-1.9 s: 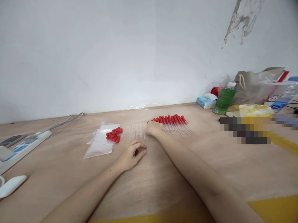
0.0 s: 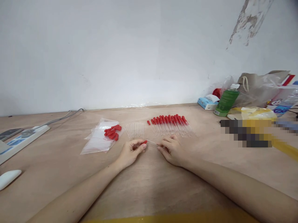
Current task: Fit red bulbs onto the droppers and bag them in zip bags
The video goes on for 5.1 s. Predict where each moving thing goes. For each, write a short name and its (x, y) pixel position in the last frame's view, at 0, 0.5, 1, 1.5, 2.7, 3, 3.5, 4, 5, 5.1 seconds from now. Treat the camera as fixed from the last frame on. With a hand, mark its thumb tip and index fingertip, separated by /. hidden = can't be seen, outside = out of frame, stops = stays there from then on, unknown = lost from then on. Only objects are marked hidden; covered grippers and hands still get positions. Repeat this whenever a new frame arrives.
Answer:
red rubber bulb: (144, 142) (143, 149) (145, 155) hidden hidden hidden hidden hidden hidden hidden
clear dropper tube: (153, 143) (155, 148) (155, 153) (169, 129) hidden hidden hidden hidden hidden hidden
clear dropper tube: hidden hidden hidden hidden hidden hidden (161, 135) (161, 135) (154, 141) (155, 140)
left hand: (147, 145)/(148, 144) (148, 150)/(149, 152) (150, 155)/(151, 157) (147, 150)/(148, 144) (115, 128)/(114, 127) (117, 132)/(117, 129) (126, 136)/(124, 132) (127, 132)/(127, 134) (147, 146)/(149, 143) (147, 146)/(149, 143)
right hand: (160, 147)/(157, 146) (162, 149)/(158, 150) (160, 152)/(162, 156) (170, 133)/(169, 136) (142, 129)/(146, 129) (145, 128)/(148, 130) (163, 136)/(166, 140) (166, 139)/(167, 141) (161, 143)/(159, 144) (161, 143)/(159, 144)

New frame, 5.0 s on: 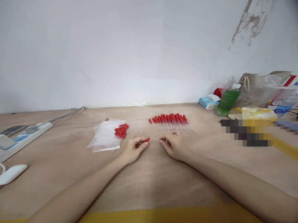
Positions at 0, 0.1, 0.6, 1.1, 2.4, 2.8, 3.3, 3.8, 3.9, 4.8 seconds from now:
red rubber bulb: (146, 141) (146, 141) (145, 144) (144, 149) hidden hidden hidden hidden hidden hidden
clear dropper tube: (156, 139) (156, 138) (154, 144) (154, 147) hidden hidden hidden hidden hidden hidden
red rubber bulb: hidden hidden hidden hidden hidden hidden hidden hidden (126, 126) (143, 142)
clear dropper tube: hidden hidden hidden hidden hidden hidden (157, 128) (162, 133) (162, 133) (152, 142)
left hand: (148, 144)/(150, 141) (149, 143)/(150, 141) (148, 146)/(151, 146) (150, 151)/(152, 151) (147, 147)/(148, 146) (147, 147)/(149, 146) (124, 124)/(120, 123) (127, 124)/(123, 126) (127, 122)/(123, 123) (147, 144)/(146, 144)
right hand: (162, 141)/(161, 142) (162, 141)/(161, 141) (161, 145)/(158, 147) (159, 147)/(160, 152) (153, 123)/(158, 127) (147, 127)/(151, 128) (160, 129)/(161, 130) (168, 136)/(167, 137) (168, 135)/(166, 134) (160, 144)/(156, 144)

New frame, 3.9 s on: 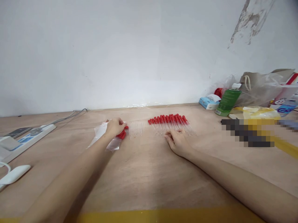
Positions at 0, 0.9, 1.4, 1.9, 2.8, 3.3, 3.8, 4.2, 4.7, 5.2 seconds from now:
red rubber bulb: (126, 128) (142, 143) (143, 146) (143, 150) (153, 117) hidden hidden hidden hidden hidden
clear dropper tube: (161, 134) (151, 143) (152, 145) (152, 149) (157, 124) hidden hidden hidden hidden hidden
left hand: (127, 123)/(123, 125) (146, 145)/(145, 145) (146, 147)/(147, 148) (147, 151)/(147, 152) (145, 148)/(147, 147) (145, 148)/(147, 148) (145, 148)/(147, 148) (127, 125)/(127, 127) (127, 127)/(127, 128) (125, 121)/(125, 119)
right hand: (167, 136)/(165, 135) (159, 145)/(156, 145) (159, 146)/(156, 148) (158, 148)/(159, 152) (156, 124)/(159, 130) (147, 126)/(152, 128) (142, 129)/(143, 129) (159, 133)/(159, 135) (165, 139)/(163, 138) (165, 138)/(162, 137)

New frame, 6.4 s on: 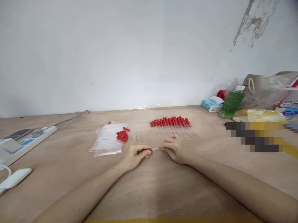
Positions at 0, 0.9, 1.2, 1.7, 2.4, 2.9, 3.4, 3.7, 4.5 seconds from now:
red rubber bulb: (147, 149) (147, 153) (151, 145) (156, 122) hidden hidden hidden hidden hidden
clear dropper tube: (156, 149) (156, 152) (158, 149) (159, 128) hidden hidden hidden hidden hidden
red rubber bulb: (126, 129) (126, 129) (126, 129) (126, 129) (126, 129) (127, 129) (130, 124) (144, 145) (145, 152)
clear dropper tube: hidden hidden hidden hidden hidden (158, 132) (162, 135) (156, 141) (154, 150)
left hand: (151, 151)/(153, 151) (152, 155)/(155, 155) (148, 149)/(149, 141) (149, 153)/(151, 150) (145, 147)/(148, 145) (126, 128)/(129, 129) (131, 127)/(130, 127) (146, 149)/(148, 148) (148, 153)/(150, 156)
right hand: (164, 148)/(160, 150) (161, 152)/(160, 156) (163, 151)/(164, 156) (159, 126)/(161, 131) (144, 130)/(146, 130) (158, 133)/(158, 133) (167, 138)/(164, 137) (164, 145)/(158, 142) (161, 148)/(155, 149)

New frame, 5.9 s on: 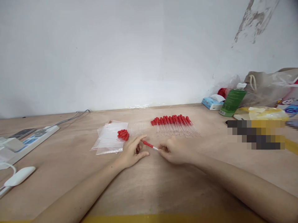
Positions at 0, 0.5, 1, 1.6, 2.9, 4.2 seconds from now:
red rubber bulb: (148, 144) (160, 120) hidden hidden hidden hidden
clear dropper tube: (157, 149) (163, 125) hidden hidden hidden hidden
red rubber bulb: hidden hidden hidden hidden (125, 133) (147, 141)
clear dropper tube: hidden hidden hidden hidden (163, 135) (157, 143)
left hand: (148, 152)/(148, 138) (148, 151)/(150, 149) (147, 151)/(150, 149) (147, 151)/(150, 149) (125, 133)/(123, 135) (146, 145)/(147, 141)
right hand: (160, 148)/(161, 153) (163, 124)/(163, 128) (157, 125)/(160, 126) (154, 123)/(158, 128) (165, 138)/(167, 140) (163, 145)/(159, 143)

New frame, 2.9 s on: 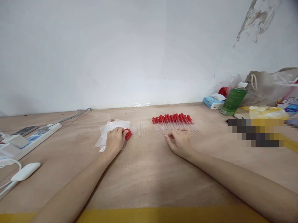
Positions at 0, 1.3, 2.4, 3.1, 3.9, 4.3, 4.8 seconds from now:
red rubber bulb: (127, 131) (149, 139) (148, 149) (148, 146) (150, 121) stops
clear dropper tube: (164, 133) (159, 141) (157, 147) (155, 146) (152, 126) stops
red rubber bulb: hidden hidden hidden hidden hidden (123, 129) (136, 129)
left hand: (127, 131)/(125, 133) (148, 142)/(149, 139) (153, 151)/(155, 151) (151, 148)/(154, 145) (124, 131)/(126, 129) (124, 130)/(124, 130) (134, 131)/(135, 126)
right hand: (167, 136)/(168, 139) (165, 143)/(161, 141) (162, 147)/(158, 148) (159, 149)/(156, 152) (151, 125)/(153, 127) (147, 127)/(148, 127) (158, 125)/(157, 125)

